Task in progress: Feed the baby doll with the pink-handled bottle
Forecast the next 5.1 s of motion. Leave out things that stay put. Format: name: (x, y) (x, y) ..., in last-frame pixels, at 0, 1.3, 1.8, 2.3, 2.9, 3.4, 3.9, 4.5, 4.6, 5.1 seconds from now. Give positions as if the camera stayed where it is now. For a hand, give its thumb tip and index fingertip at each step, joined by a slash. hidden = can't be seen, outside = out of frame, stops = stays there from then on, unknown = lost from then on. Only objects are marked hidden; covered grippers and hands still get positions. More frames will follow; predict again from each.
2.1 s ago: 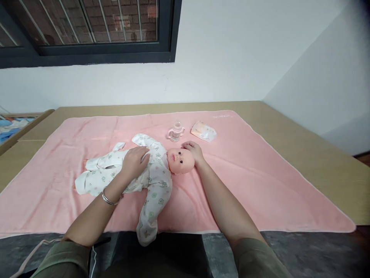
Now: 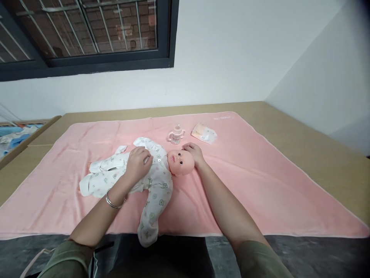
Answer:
left hand: (151, 155)/(151, 158) (161, 163)/(157, 165) (157, 164)/(159, 163) (157, 165)/(159, 164) (158, 164)/(159, 165) (157, 162)/(158, 163) (157, 160)/(158, 162) (157, 159)/(159, 160) stops
right hand: (186, 148)/(183, 147) (186, 148)/(183, 147) (187, 148)/(183, 147) (186, 148)/(183, 148) (186, 148)/(183, 148) (186, 148)/(183, 148) (186, 148)/(183, 148) (191, 140)/(190, 137) (189, 134)/(190, 128) (173, 131)/(176, 121)

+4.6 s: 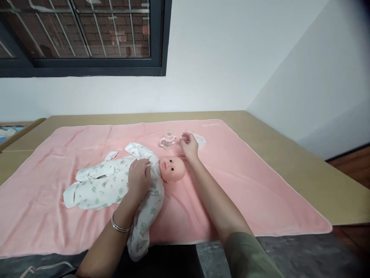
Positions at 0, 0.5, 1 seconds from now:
right hand: (180, 141)/(181, 135) (165, 138)/(168, 128) (165, 142)/(168, 129)

